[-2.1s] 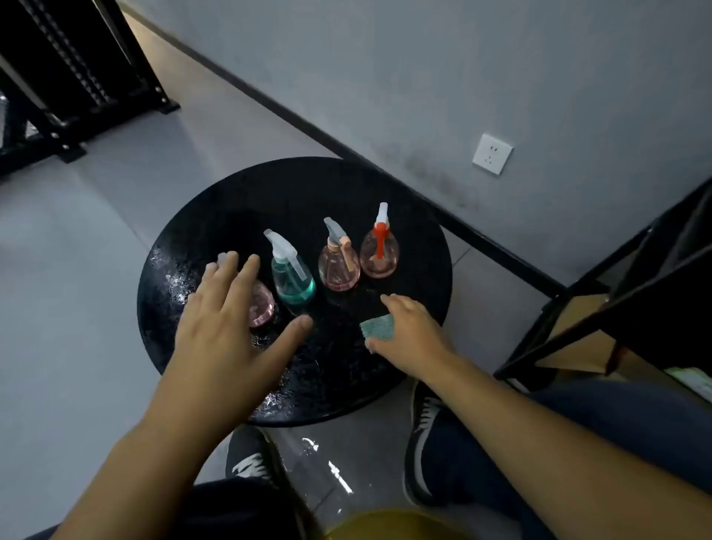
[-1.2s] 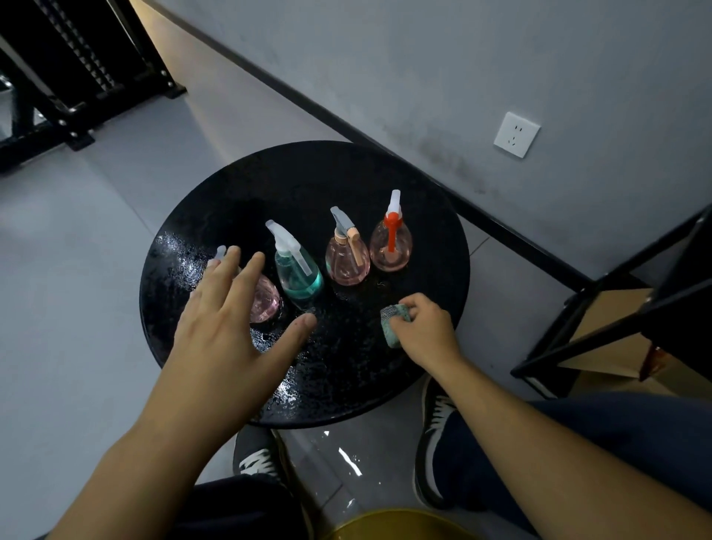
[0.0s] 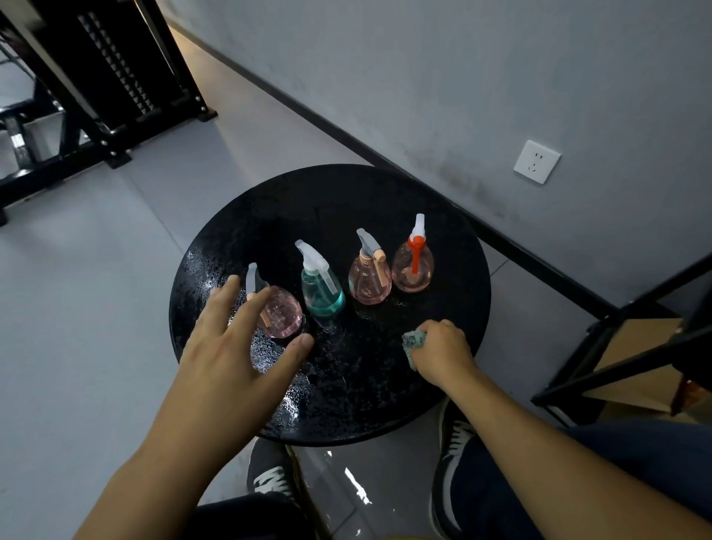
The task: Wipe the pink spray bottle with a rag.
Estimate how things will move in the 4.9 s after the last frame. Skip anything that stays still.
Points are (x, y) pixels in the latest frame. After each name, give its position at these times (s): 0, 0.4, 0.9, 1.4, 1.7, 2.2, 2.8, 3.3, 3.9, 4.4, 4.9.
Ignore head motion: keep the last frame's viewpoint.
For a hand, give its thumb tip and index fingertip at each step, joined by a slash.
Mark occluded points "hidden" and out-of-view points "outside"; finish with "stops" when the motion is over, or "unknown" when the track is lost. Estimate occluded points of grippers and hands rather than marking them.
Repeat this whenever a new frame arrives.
pink spray bottle with grey head: (279, 311) (279, 311) (279, 311) (279, 311) (280, 310) (275, 319) (250, 285) (256, 248) (252, 263) (261, 252) (258, 234)
teal rag with speckled edge: (413, 344) (367, 327) (323, 276) (321, 245) (323, 238) (324, 239) (316, 226) (282, 191) (241, 222) (264, 217) (292, 208)
left hand: (310, 341)/(275, 284) (287, 341)/(249, 291) (237, 313)/(205, 277) (255, 315)/(248, 286) (258, 308)/(268, 286) (267, 320)/(260, 307) (191, 245)/(212, 262) (153, 203)/(195, 221) (182, 205)/(215, 227) (183, 203)/(217, 219) (174, 189)/(207, 204)
right hand: (417, 348)/(418, 334) (379, 337)/(362, 318) (342, 289)/(319, 266) (336, 255)/(314, 236) (339, 250)/(313, 229) (339, 251)/(315, 230) (329, 242)/(307, 218) (298, 211)/(276, 173) (242, 238)/(234, 228) (263, 227)/(249, 203) (285, 215)/(274, 196)

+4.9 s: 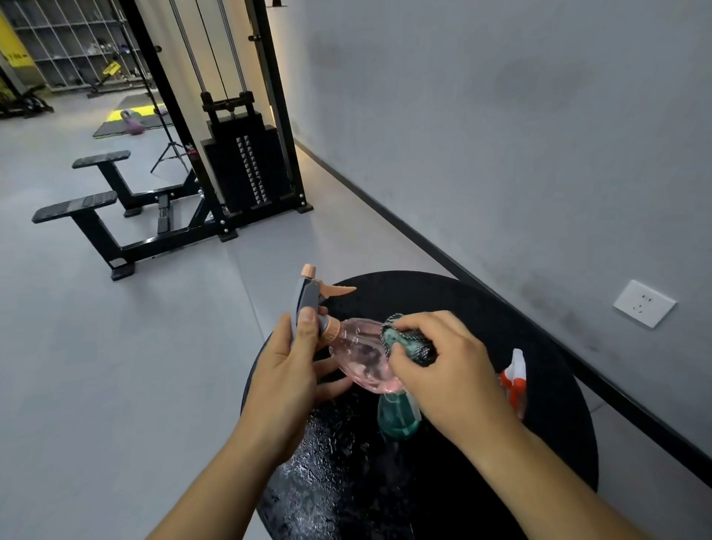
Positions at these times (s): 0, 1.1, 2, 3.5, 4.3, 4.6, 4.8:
pink spray bottle with grey head: (356, 346) (350, 356) (355, 350) (374, 367) (359, 359) stops
teal rag with speckled edge: (408, 342) (380, 351) (389, 346) (421, 349) (414, 351) (398, 351) (419, 344)
left hand: (311, 311)/(331, 324) (324, 312)/(343, 329) (306, 308)/(331, 328) (325, 332)/(340, 347) (306, 315)/(328, 333) (309, 314)/(333, 334) (305, 311)/(330, 328)
right hand: (399, 346)/(392, 326) (377, 362)/(366, 343) (382, 356)/(371, 337) (412, 346)/(401, 336) (409, 357)/(396, 343) (396, 360)/(381, 345) (411, 348)/(400, 335)

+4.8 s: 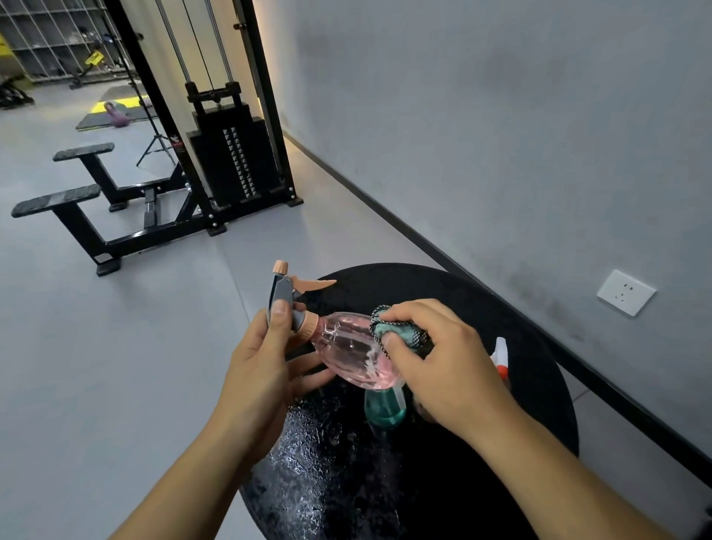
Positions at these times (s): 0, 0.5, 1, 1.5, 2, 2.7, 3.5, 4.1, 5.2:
pink spray bottle with grey head: (343, 343) (335, 338) (335, 349) (346, 348) (359, 372) (358, 362) (337, 323) (347, 333) (351, 333)
teal rag with speckled edge: (399, 332) (388, 331) (392, 330) (401, 329) (374, 335) (378, 333) (394, 321) (397, 325) (386, 322)
left hand: (285, 300)/(311, 317) (307, 309)/(302, 318) (299, 312)/(304, 309) (301, 304)/(318, 302) (335, 316)/(345, 315) (333, 312)/(342, 310) (298, 300)/(308, 293) (307, 313)/(319, 307) (316, 312)/(324, 306)
right hand: (392, 335)/(380, 323) (381, 338)/(371, 321) (383, 331)/(379, 316) (391, 328)/(389, 312) (371, 344)/(363, 326) (373, 339)/(363, 322) (386, 328)/(379, 307) (391, 330)/(377, 312) (386, 327)/(373, 306)

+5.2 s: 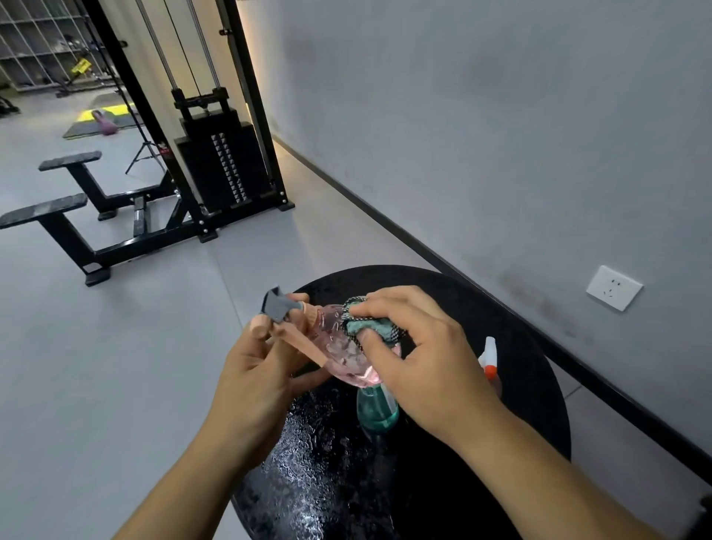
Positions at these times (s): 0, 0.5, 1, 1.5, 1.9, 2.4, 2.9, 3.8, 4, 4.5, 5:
pink spray bottle with grey head: (336, 338) (332, 334) (330, 330) (326, 326) (326, 330) (323, 331) (340, 346) (346, 353) (342, 348) (325, 331) (330, 335)
teal rag with speckled edge: (370, 326) (387, 326) (398, 320) (398, 319) (395, 321) (388, 325) (383, 332) (379, 329) (386, 329) (397, 333) (388, 326)
left hand: (298, 319)/(309, 312) (288, 313)/(300, 305) (281, 303)/(295, 300) (282, 310)/(297, 289) (259, 291)/(294, 294) (253, 297)/(279, 294) (287, 314)/(313, 306) (294, 318)/(322, 312) (288, 313)/(317, 307) (257, 296)/(282, 291) (264, 298)/(292, 294)
right hand: (371, 332)/(357, 310) (380, 330)/(368, 312) (385, 321)/(376, 304) (386, 320)/(379, 303) (383, 321)/(379, 304) (378, 327)/(369, 311) (373, 337)/(361, 320) (372, 335)/(359, 318) (375, 333)/(364, 317) (382, 337)/(377, 325) (377, 330)/(366, 313)

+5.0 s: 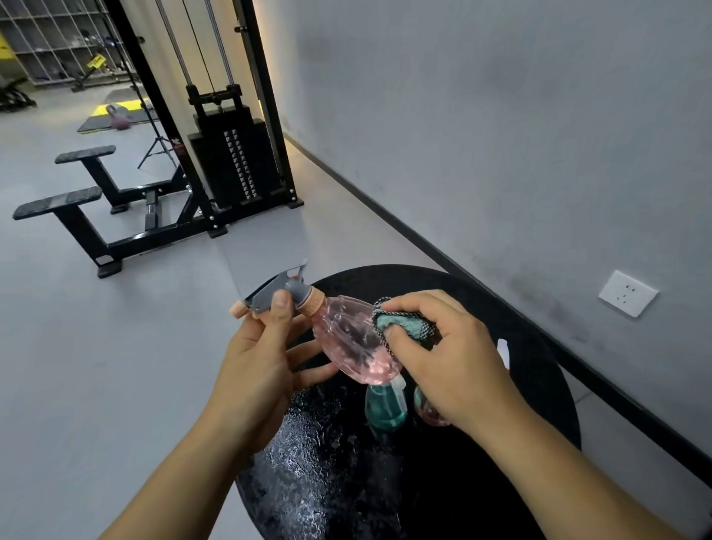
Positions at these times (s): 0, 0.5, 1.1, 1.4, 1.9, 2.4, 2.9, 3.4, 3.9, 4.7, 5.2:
pink spray bottle with grey head: (346, 332) (350, 349) (351, 336) (343, 328) (336, 326) (331, 333) (332, 335) (328, 336) (331, 343) (345, 341) (341, 340)
teal rag with speckled edge: (404, 324) (378, 330) (400, 329) (402, 327) (407, 329) (398, 330) (398, 326) (397, 333) (371, 344) (383, 341) (389, 337)
left hand: (282, 293)/(309, 290) (305, 302)/(331, 305) (294, 295)/(322, 295) (282, 290)/(303, 284) (271, 290)/(293, 284) (291, 292)/(293, 294) (307, 304)/(281, 295) (292, 281)/(291, 294) (317, 302)/(310, 304) (326, 303)/(319, 300) (311, 295)/(307, 298)
right hand: (392, 328)/(382, 311) (377, 338)/(362, 313) (394, 334)/(379, 314) (396, 334)/(382, 315) (395, 332)/(383, 314) (382, 330)/(377, 315) (383, 328)/(378, 309) (382, 335)/(375, 318) (372, 352)/(350, 327) (379, 348)/(362, 327) (383, 346)/(366, 325)

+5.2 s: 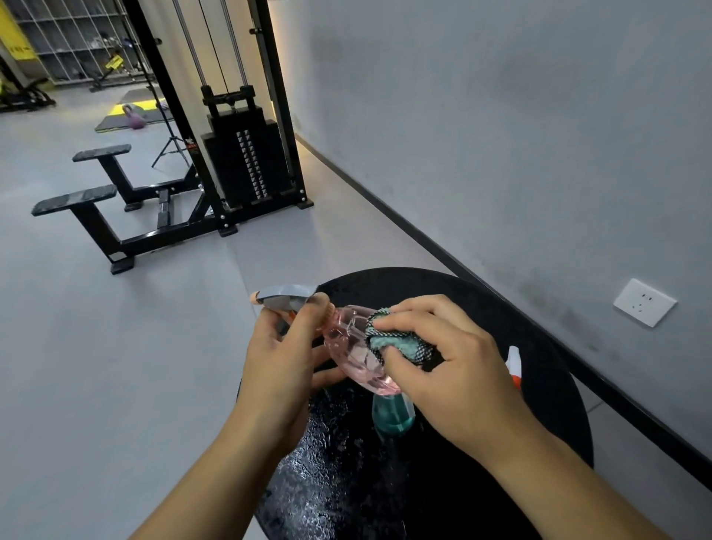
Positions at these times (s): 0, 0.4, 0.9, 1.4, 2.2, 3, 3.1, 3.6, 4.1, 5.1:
pink spray bottle with grey head: (352, 343) (348, 341) (337, 328) (347, 342) (358, 376) (357, 359) (351, 355) (353, 361) (348, 359) (339, 327)
teal rag with speckled edge: (400, 342) (402, 342) (410, 341) (394, 348) (388, 346) (409, 343) (416, 347) (408, 342) (416, 343) (427, 338)
left hand: (323, 297)/(318, 300) (315, 297)/(311, 300) (293, 293)/(297, 297) (316, 300)/(315, 296) (346, 323)/(332, 291) (335, 321)/(310, 287) (318, 320)/(303, 287) (320, 324)/(308, 283) (313, 319)/(306, 273) (373, 354)/(343, 308)
right hand: (395, 351)/(378, 330) (397, 351)/(379, 330) (399, 347)/(385, 325) (390, 357)/(373, 330) (382, 352)/(367, 329) (397, 350)/(381, 334) (401, 350)/(387, 335) (396, 347)/(381, 332) (401, 344)/(389, 334) (417, 328)/(413, 313)

